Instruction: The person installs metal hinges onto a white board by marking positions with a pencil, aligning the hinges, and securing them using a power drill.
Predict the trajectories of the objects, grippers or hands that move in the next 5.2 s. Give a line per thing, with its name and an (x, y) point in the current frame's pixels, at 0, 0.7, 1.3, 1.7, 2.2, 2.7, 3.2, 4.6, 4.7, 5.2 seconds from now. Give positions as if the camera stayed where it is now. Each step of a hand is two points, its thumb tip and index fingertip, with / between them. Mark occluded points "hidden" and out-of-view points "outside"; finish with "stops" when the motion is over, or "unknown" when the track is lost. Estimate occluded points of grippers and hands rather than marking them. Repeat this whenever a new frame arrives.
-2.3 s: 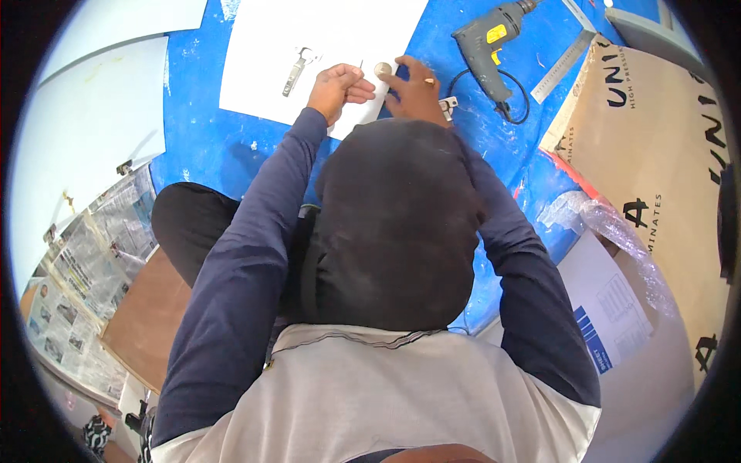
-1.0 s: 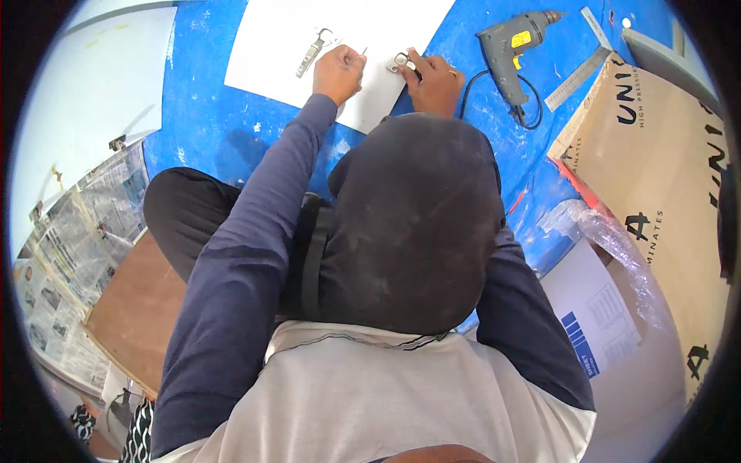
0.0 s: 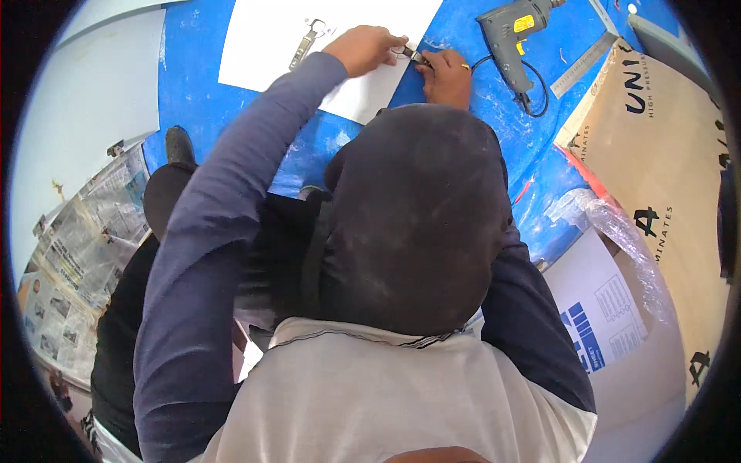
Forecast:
left hand: (384, 53)/(407, 37) (393, 52)/(401, 42) (385, 25)/(378, 24) (397, 38)/(382, 26) (397, 33)/(384, 24) (400, 35)/(387, 26) (402, 31)/(384, 20) (379, 50)/(394, 28) (382, 52)/(396, 29) (389, 55)/(402, 32)
right hand: (420, 67)/(423, 56) (414, 66)/(423, 50) (396, 61)/(412, 41) (398, 61)/(411, 46) (392, 58)/(416, 36) (385, 64)/(411, 42) (420, 66)/(426, 54) (395, 58)/(406, 31) (394, 59)/(405, 33) (423, 67)/(429, 51)

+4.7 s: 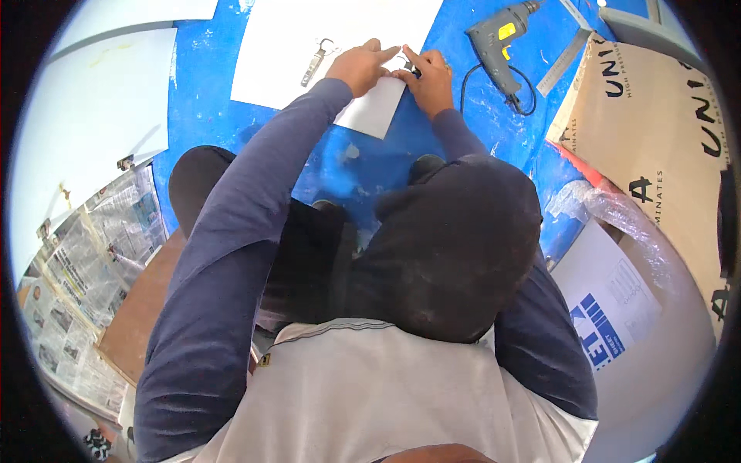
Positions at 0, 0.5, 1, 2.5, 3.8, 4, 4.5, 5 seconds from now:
right hand: (396, 75)/(404, 50) (422, 81)/(426, 66) (418, 76)/(424, 64) (417, 78)/(422, 67) (421, 77)/(420, 65) (421, 77)/(420, 65) (423, 99)/(419, 77) (417, 109)/(417, 77)

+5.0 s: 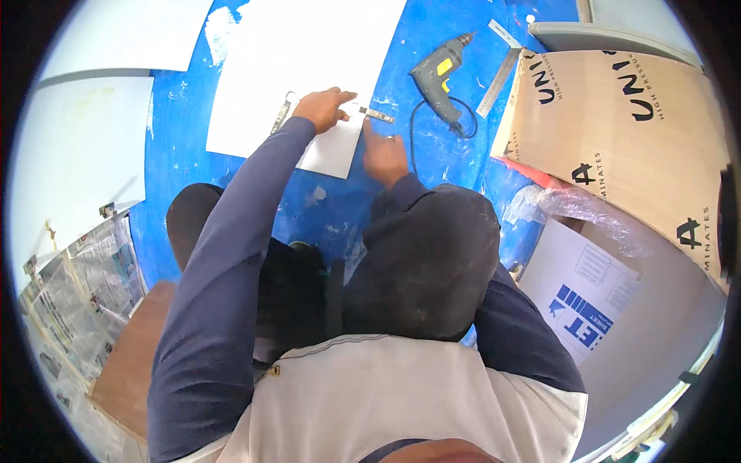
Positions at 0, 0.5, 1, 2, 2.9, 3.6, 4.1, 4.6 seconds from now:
gray corded power drill: (435, 72) (435, 72) (435, 72) (435, 72) (436, 65) (302, 119) (293, 167) (317, 176)
left hand: (346, 115)/(353, 95) (346, 117)/(354, 96) (350, 124)/(355, 102) (342, 117)/(346, 104) (432, 74)/(440, 79) (306, 164)/(297, 136) (290, 216)/(280, 189) (313, 226)/(302, 204)
right hand: (370, 151)/(367, 122) (370, 144)/(371, 114) (375, 137)/(377, 114) (362, 118)/(367, 107) (423, 92)/(447, 73) (435, 15)/(436, 11) (443, 25)/(441, 27) (377, 146)/(370, 146)

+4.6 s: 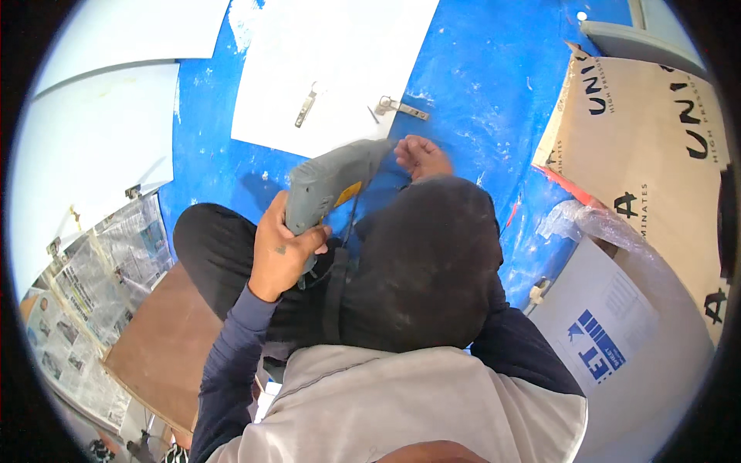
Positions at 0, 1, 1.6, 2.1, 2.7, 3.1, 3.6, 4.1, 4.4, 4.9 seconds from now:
gray corded power drill: (331, 181) (334, 194) (329, 184) (328, 172) (311, 172) (310, 183) (308, 186) (308, 187) (313, 186) (319, 185)
left hand: (324, 233)/(314, 209) (320, 239)/(320, 216) (323, 226)/(306, 214) (319, 218)/(302, 207) (306, 219)/(295, 205) (306, 227)/(292, 216) (306, 227)/(290, 219) (306, 227)/(289, 221) (310, 228)/(293, 220) (314, 229)/(299, 216)
right hand: (409, 142)/(403, 141) (406, 157)/(400, 159) (384, 136)/(376, 139) (374, 133)/(367, 135) (401, 130)/(399, 122) (397, 128)/(399, 107) (399, 126)/(400, 110) (394, 129)/(397, 113) (386, 140)/(377, 139) (389, 142)/(379, 136)

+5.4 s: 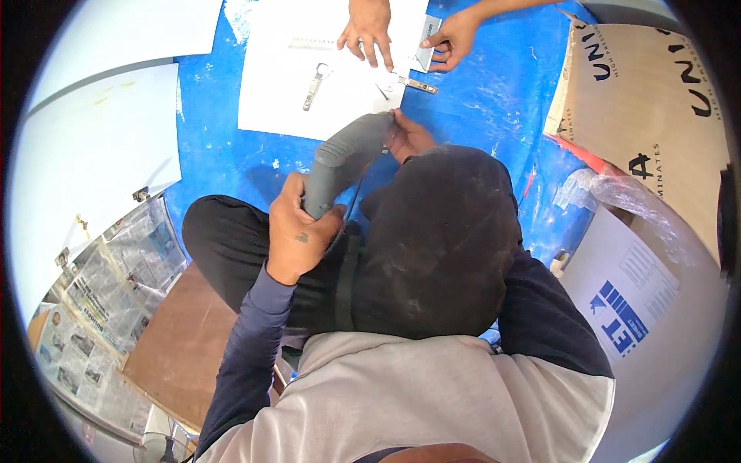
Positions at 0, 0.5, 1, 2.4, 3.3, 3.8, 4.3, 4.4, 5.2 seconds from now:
gray corded power drill: (345, 157) (342, 156) (322, 144) (329, 147) (342, 154) (355, 156) (346, 142) (345, 137) (348, 123)
left hand: (333, 207)/(315, 190) (333, 207)/(315, 192) (325, 196)/(309, 184) (328, 195)/(311, 188) (339, 206)/(321, 194) (343, 205)/(325, 190) (338, 191)/(317, 180) (338, 185)/(317, 176) (342, 170)/(321, 159)
right hand: (397, 114)/(387, 112) (394, 109)/(386, 107) (402, 86)/(411, 75) (400, 112)/(403, 93) (401, 106)/(394, 112) (405, 102)/(394, 112) (389, 103)/(374, 101) (385, 100)/(371, 97) (382, 94)/(370, 89)

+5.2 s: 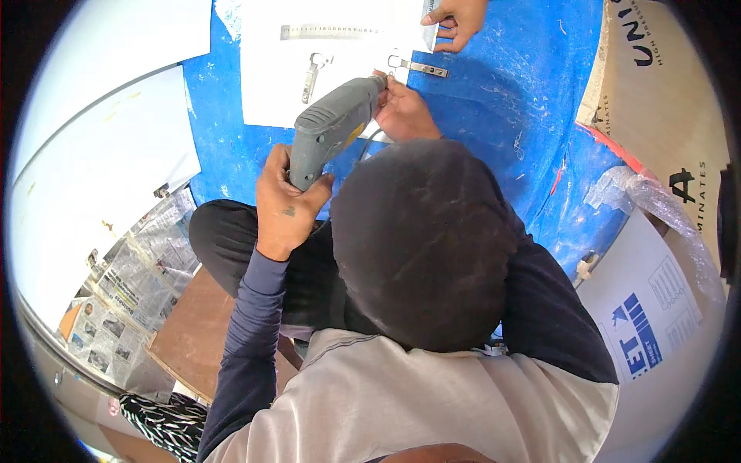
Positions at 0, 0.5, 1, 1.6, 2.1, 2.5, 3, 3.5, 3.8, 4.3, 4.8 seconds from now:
metal cabinet hinge: (417, 67) (417, 67) (417, 67) (417, 67) (415, 67) (416, 68) (416, 68) (403, 63) stops
gray corded power drill: (333, 124) (336, 118) (337, 113) (339, 103) (339, 103) (342, 105) (342, 101) stops
left hand: (329, 176)/(307, 166) (328, 170)/(304, 158) (328, 164)/(304, 155) (325, 154)/(306, 131) (322, 151)/(302, 127) (329, 156)/(307, 131) (333, 148)/(312, 114) (330, 142)/(317, 92) (328, 143)/(314, 92) (331, 143)/(320, 93) (334, 142)/(322, 96)
right hand: (390, 77)/(376, 73) (392, 77)/(377, 72) (390, 77)/(377, 73) (413, 92)/(413, 90) (388, 83)/(391, 74) (389, 83)/(390, 75) (393, 89)/(399, 78) (406, 75)/(407, 61) (408, 74)/(405, 63) (412, 71)/(413, 61) (417, 73)/(419, 62)

